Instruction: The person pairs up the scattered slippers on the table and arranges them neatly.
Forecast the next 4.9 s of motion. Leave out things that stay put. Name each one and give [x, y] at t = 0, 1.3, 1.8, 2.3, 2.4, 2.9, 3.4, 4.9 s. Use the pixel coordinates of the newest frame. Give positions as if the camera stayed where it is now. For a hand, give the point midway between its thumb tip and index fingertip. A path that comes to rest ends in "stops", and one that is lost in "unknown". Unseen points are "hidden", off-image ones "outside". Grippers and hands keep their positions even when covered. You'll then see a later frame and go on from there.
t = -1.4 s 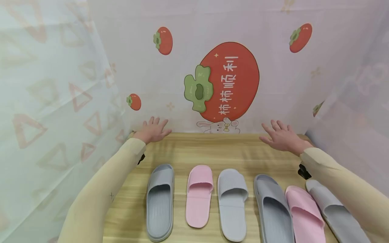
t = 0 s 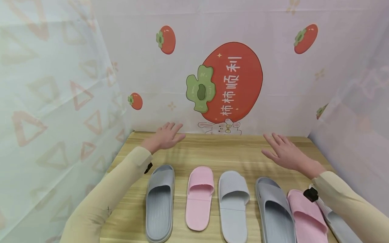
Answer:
left hand: [183, 130] [184, 146] [181, 155] [179, 161] [179, 162] [179, 168] [179, 173] [174, 183]
right hand: [266, 145] [261, 162] [260, 169] [259, 175] [259, 175] [258, 184] [258, 194] [259, 196]

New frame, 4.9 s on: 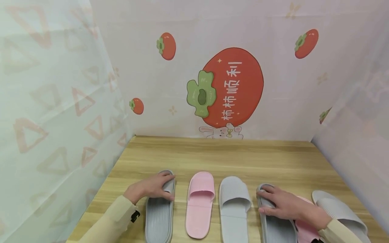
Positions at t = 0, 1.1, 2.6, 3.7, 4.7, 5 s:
blue-gray thick-soled slipper: [159, 208] [158, 209] [163, 202] [171, 201] [177, 199] [177, 198]
blue-gray thick-soled slipper: [277, 221] [278, 223] [268, 214] [262, 209] [248, 205] [245, 204]
left hand: [174, 188] [169, 190] [174, 181] [183, 180] [190, 178] [190, 177]
right hand: [260, 202] [262, 205] [255, 192] [249, 187] [235, 181] [232, 180]

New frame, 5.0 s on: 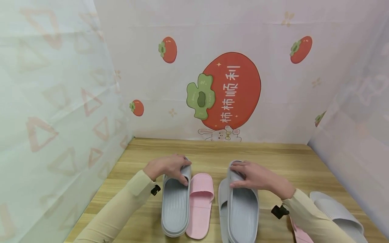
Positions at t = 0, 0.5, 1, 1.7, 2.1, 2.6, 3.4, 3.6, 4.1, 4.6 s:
blue-gray thick-soled slipper: [176, 196] [177, 194] [178, 191] [180, 190] [180, 187] [181, 185] [181, 182] [180, 180] [179, 176] [176, 173]
blue-gray thick-soled slipper: [243, 202] [234, 198] [225, 196] [217, 194] [214, 190] [208, 187] [207, 184] [206, 183] [205, 179] [202, 176]
left hand: [189, 176] [190, 173] [192, 171] [194, 170] [194, 167] [195, 166] [195, 165] [195, 163] [192, 162] [189, 158]
right hand: [231, 179] [222, 174] [214, 172] [207, 171] [203, 168] [200, 166] [199, 164] [198, 163] [197, 161] [193, 159]

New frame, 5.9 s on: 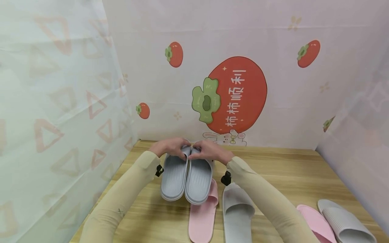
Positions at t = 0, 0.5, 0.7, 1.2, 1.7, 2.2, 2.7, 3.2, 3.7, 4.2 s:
blue-gray thick-soled slipper: [175, 171] [175, 169] [175, 169] [175, 167] [175, 166] [174, 165] [172, 164] [171, 163] stops
blue-gray thick-soled slipper: [199, 173] [199, 172] [199, 171] [199, 170] [197, 167] [197, 166] [194, 165] [192, 164] stops
left hand: [188, 154] [189, 153] [188, 153] [188, 151] [187, 149] [186, 148] [184, 149] [182, 149] stops
right hand: [191, 156] [190, 155] [191, 155] [190, 154] [190, 152] [188, 151] [185, 151] stops

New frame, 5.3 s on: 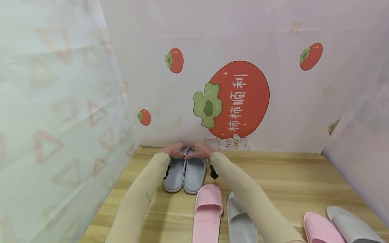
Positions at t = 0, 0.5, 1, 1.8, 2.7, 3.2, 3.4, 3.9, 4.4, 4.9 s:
left hand: [184, 156] [185, 156] [185, 157] [186, 155] [193, 149] [196, 148] [198, 148] [199, 151] [202, 156] [207, 163]
right hand: [187, 157] [188, 158] [188, 158] [195, 149] [199, 145] [203, 145] [204, 144] [206, 147] [214, 152] [222, 159]

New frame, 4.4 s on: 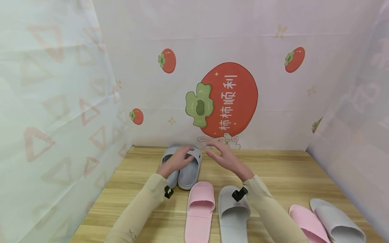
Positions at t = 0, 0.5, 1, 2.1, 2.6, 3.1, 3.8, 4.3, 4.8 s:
left hand: [194, 154] [199, 160] [202, 165] [206, 176] [208, 182] [207, 188] [208, 193] [210, 194] [212, 195]
right hand: [205, 150] [213, 155] [217, 163] [237, 180] [246, 188] [256, 197] [267, 210] [275, 214] [283, 217]

